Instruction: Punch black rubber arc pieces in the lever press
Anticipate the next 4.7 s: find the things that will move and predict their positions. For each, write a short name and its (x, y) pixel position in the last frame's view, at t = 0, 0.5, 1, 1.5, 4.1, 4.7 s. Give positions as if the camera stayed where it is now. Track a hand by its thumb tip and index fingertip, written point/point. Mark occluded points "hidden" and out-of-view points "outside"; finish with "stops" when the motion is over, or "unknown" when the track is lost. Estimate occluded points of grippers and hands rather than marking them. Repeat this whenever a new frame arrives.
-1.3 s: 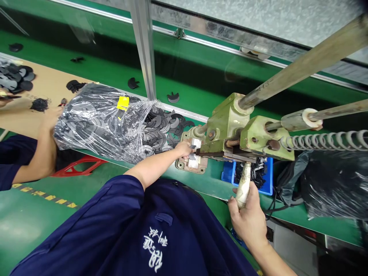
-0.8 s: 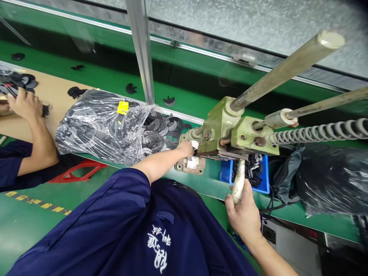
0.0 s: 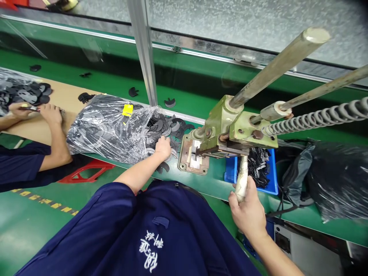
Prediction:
tape-wrapped press lever: (242, 178) (243, 179) (242, 178) (243, 177) (330, 215) (330, 215)
black rubber arc piece: (196, 152) (196, 152) (196, 152) (196, 152) (196, 172) (200, 166)
left hand: (171, 147)/(169, 142) (164, 142)/(162, 134) (191, 149)/(188, 150) (194, 150)/(191, 151) (201, 177)/(197, 174) (203, 175)/(196, 177)
right hand: (231, 190)/(245, 175) (232, 190)/(247, 175) (232, 190)/(247, 176) (233, 191)/(248, 176) (203, 180)/(198, 179) (203, 178)/(198, 172)

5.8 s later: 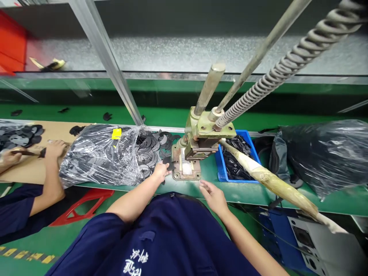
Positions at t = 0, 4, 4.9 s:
black rubber arc piece: (171, 166) (173, 122) (173, 122)
left hand: (171, 162)/(169, 162) (191, 182)/(190, 171) (184, 183)/(186, 179)
right hand: (200, 186)/(198, 181) (197, 180)/(199, 181) (190, 177)/(189, 179)

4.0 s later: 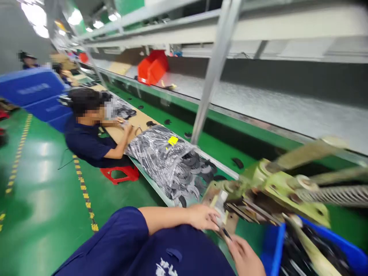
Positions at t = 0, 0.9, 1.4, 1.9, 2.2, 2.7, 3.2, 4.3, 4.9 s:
tape-wrapped press lever: (313, 253) (313, 253) (313, 253) outside outside (276, 266) (275, 265) (276, 270) outside
thin black strip: (221, 228) (213, 222) (214, 207) (216, 203) (217, 203) (216, 202) hidden hidden hidden
left hand: (218, 232)/(222, 220) (209, 225)/(212, 223) (211, 206)/(212, 206) (216, 204)/(217, 203) (217, 204)/(217, 204) (216, 201)/(216, 200) (193, 194)/(196, 186) (217, 198)/(214, 197) (221, 204)/(216, 205)
right hand: (227, 236)/(227, 240) (221, 225)/(216, 227) (244, 237)/(241, 237) outside/(341, 275) outside/(309, 265) outside/(283, 266) outside/(283, 265) outside/(285, 267) (252, 273)/(286, 269)

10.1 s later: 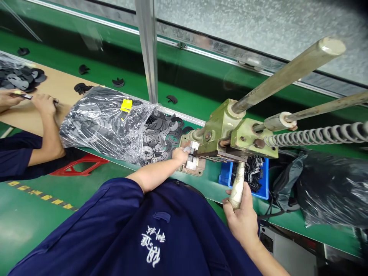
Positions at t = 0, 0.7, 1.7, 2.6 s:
tape-wrapped press lever: (237, 186) (305, 216) stops
black rubber arc piece: (192, 155) (188, 158) (195, 173) (195, 168)
left hand: (190, 152)/(186, 152) (186, 154)/(182, 157) (194, 171)/(190, 174) (194, 170)/(187, 176)
right hand: (226, 197)/(244, 181) (248, 185)/(245, 176) (196, 175)/(194, 175) (193, 177)/(191, 176)

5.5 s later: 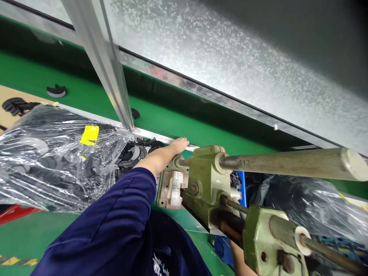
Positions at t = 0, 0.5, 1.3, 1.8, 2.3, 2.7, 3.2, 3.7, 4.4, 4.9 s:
tape-wrapped press lever: outside outside outside outside outside outside outside outside (223, 231) (222, 229)
black rubber arc piece: hidden (178, 141) (195, 201) stops
thin black strip: hidden (205, 216) (184, 217) (177, 226) (177, 222) (171, 200) (173, 183) (173, 185) hidden hidden
left hand: (184, 145)/(187, 146) (173, 143)/(174, 137) (178, 218)/(180, 204) (176, 232)/(179, 225) (178, 226)/(174, 223) (172, 205)/(174, 201) (173, 186)/(170, 187) (173, 186)/(172, 187) (161, 182)/(160, 179) (150, 181)/(148, 169)

